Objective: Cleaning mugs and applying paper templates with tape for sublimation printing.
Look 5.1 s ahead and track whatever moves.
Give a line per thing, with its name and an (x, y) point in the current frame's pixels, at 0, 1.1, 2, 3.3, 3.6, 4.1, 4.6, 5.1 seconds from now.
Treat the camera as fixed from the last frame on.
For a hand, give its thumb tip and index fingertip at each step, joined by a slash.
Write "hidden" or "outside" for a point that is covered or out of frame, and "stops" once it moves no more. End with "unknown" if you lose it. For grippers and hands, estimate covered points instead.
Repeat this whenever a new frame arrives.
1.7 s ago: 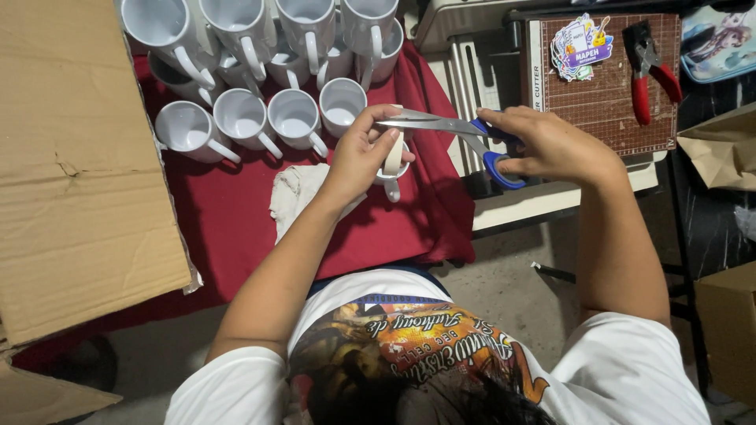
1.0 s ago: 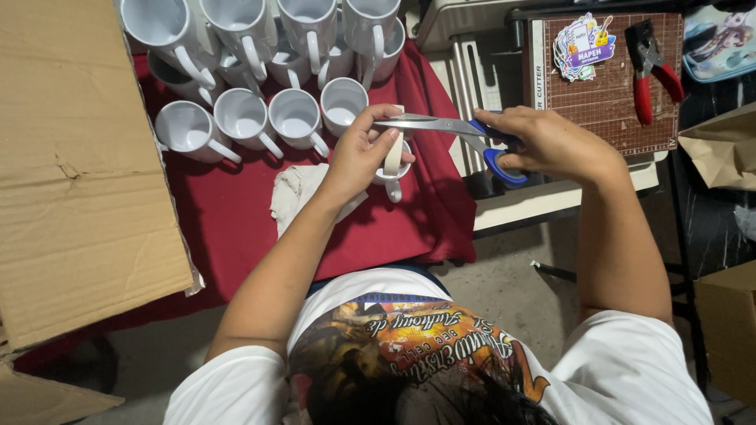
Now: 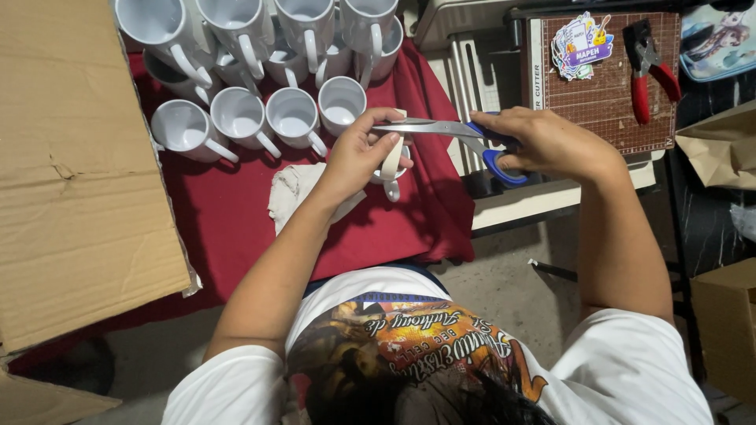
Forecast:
blue-handled scissors: (462, 132) (590, 106) (586, 101) (586, 101) (586, 101) (586, 101) (586, 101) (575, 100)
roll of masking tape: (391, 149) (490, 177) (341, 134) (386, 131) (398, 149) (402, 149) (411, 153) (381, 120)
left hand: (396, 135)/(402, 116) (492, 162)/(497, 144) (344, 136)/(328, 101) (389, 140)/(389, 105) (406, 133)/(406, 118) (410, 137)/(412, 118) (416, 132)/(420, 119) (385, 120)/(381, 97)
right hand: (498, 169)/(473, 110) (570, 143)/(586, 127) (398, 128)/(405, 126) (400, 142)/(404, 136) (414, 126)/(418, 122) (424, 125)/(424, 127) (421, 120)/(434, 115) (557, 136)/(580, 126)

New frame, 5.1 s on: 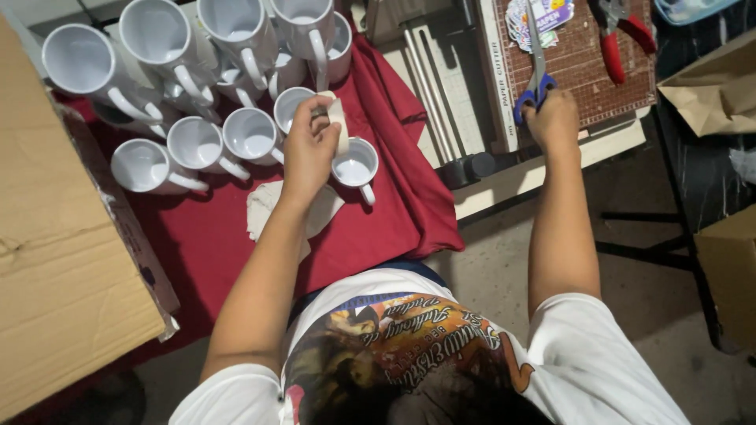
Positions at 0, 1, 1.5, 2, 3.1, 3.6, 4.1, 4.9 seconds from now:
blue-handled scissors: (539, 68) (421, 124) (418, 122) (418, 121) (556, 54) (549, 59) stops
roll of masking tape: (335, 124) (339, 148) (342, 148) (343, 149) (394, 151) (415, 151) (349, 145) (297, 129)
left hand: (339, 124)/(331, 101) (346, 140)/(343, 111) (349, 141)/(347, 111) (349, 140)/(346, 113) (386, 149)/(384, 116) (405, 149)/(404, 117) (351, 145)/(342, 109) (310, 137)/(267, 90)
right hand: (527, 108)/(549, 95) (456, 167)/(457, 132) (454, 157)/(444, 125) (452, 158)/(449, 129) (535, 97)/(561, 77) (513, 88)/(525, 72) (360, 100)/(357, 99) (379, 98)/(378, 99)

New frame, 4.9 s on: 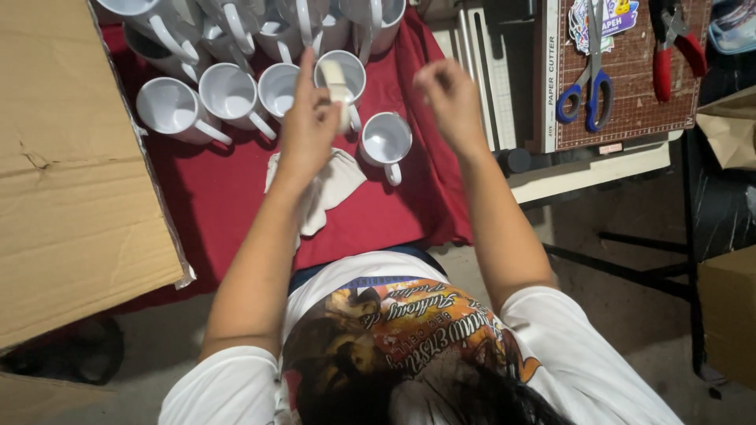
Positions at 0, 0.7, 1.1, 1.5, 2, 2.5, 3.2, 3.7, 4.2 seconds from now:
roll of masking tape: (334, 96) (329, 98) (330, 98) (291, 81) (304, 89) (479, 82) (583, 68) (584, 41) (584, 41)
left hand: (340, 108)/(304, 50) (335, 108)/(309, 56) (335, 108)/(311, 57) (314, 109)/(321, 65) (328, 121)/(337, 97) (457, 118)/(472, 100) (472, 123)/(477, 111) (374, 62)/(378, 43) outside
right hand: (418, 78)/(416, 79) (399, 119)/(407, 114) (399, 120)/(406, 111) (400, 128)/(407, 110) (411, 104)/(417, 92) (475, 88)/(482, 65) (612, 64)/(623, 64) outside outside

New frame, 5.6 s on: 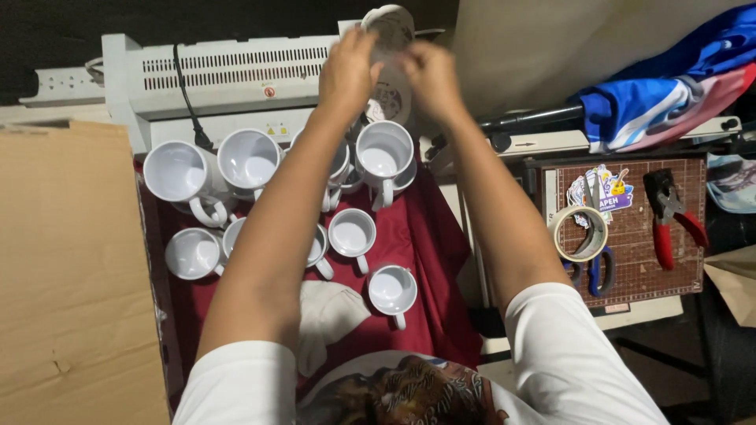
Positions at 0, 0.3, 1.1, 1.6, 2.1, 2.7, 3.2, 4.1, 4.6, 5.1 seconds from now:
white ceramic mug: (392, 290) (392, 290) (392, 290) (392, 290) (392, 290) (403, 265) (387, 248) (371, 241) (379, 244) (402, 237)
oval white paper template: (390, 71) (409, 91) (426, 261) (444, 211) (451, 237) (458, 242) (438, 277) (391, 258) (382, 266) (400, 269)
left hand: (378, 69)/(372, 34) (346, 80)/(321, 49) (396, 214)/(398, 202) (386, 222)/(383, 214) (386, 257)/(381, 256) (407, 287)/(398, 285) (373, 249)/(368, 236) (354, 244)/(344, 215) (358, 245)/(345, 199) (376, 240)/(373, 186)
right hand: (402, 61)/(399, 57) (495, 69)/(487, 62) (428, 229)/(441, 197) (483, 195)/(490, 180) (455, 211)/(456, 212) (464, 212)/(464, 215) (428, 242)/(424, 229) (380, 259)/(404, 226) (385, 255)/(418, 196) (422, 248)/(410, 197)

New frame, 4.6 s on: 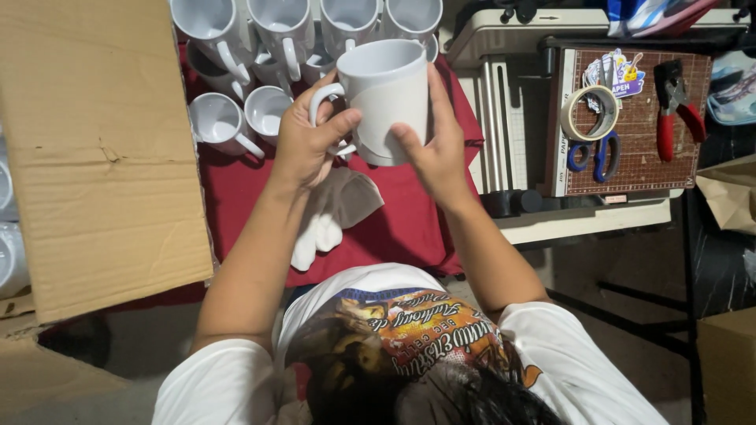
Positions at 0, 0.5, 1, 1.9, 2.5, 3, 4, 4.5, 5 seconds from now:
white ceramic mug: (385, 102) (409, 95) (416, 94) (388, 55) (371, 49) (376, 44) (380, 68) (385, 74) (397, 75)
oval white paper template: (390, 113) (412, 116) (416, 120) (406, 80) (384, 70) (401, 68) (404, 93) (406, 97) (407, 101)
left hand: (359, 118)/(346, 65) (380, 108)/(380, 47) (388, 103)/(394, 62) (383, 88)/(356, 51) (351, 73)/(357, 48) (366, 88)/(355, 43) (365, 106)/(363, 50) (385, 114)/(365, 54) (390, 114)/(369, 55)
right hand: (389, 127)/(432, 62) (432, 119)/(420, 69) (431, 129)/(419, 67) (406, 86)/(409, 60) (411, 64)/(424, 32) (391, 80)/(423, 38) (410, 100)/(404, 58) (406, 106)/(400, 67) (408, 106)/(408, 70)

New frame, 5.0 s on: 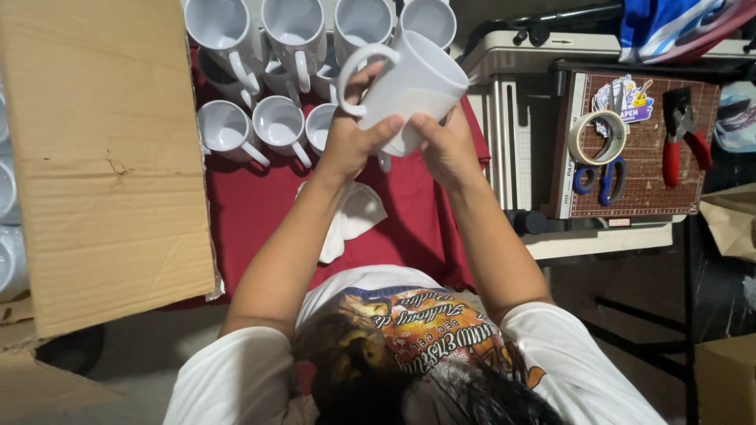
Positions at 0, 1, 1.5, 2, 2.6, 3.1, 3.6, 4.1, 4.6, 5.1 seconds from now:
white ceramic mug: (413, 91) (396, 93) (393, 94) (391, 95) (394, 92) (396, 91) (391, 83) (383, 82) (408, 119) (406, 100)
oval white paper template: (416, 113) (407, 122) (402, 127) (404, 130) (403, 129) (408, 127) (403, 120) (383, 95) (405, 129) (404, 108)
small piece of masking tape: hidden (455, 89) (411, 105) (409, 97) (410, 89) hidden hidden hidden hidden hidden
small piece of masking tape: hidden hidden hidden hidden hidden hidden hidden hidden (446, 79) (430, 43)
left hand: (400, 125)/(381, 67) (399, 142)/(356, 68) (402, 120)/(370, 63) (403, 122)/(371, 66) (402, 122)/(365, 63) (404, 124)/(362, 62) (400, 117)/(361, 57) (353, 100)/(354, 58) (350, 111)/(410, 102) (350, 94)/(410, 90)
right hand: (418, 119)/(418, 83) (467, 86)/(463, 85) (407, 116)/(415, 107) (412, 109)/(414, 99) (408, 104)/(420, 71) (407, 99)/(426, 29) (402, 98)/(430, 19) (441, 85)/(461, 27) (460, 67)/(451, 46) (434, 41)/(426, 28)

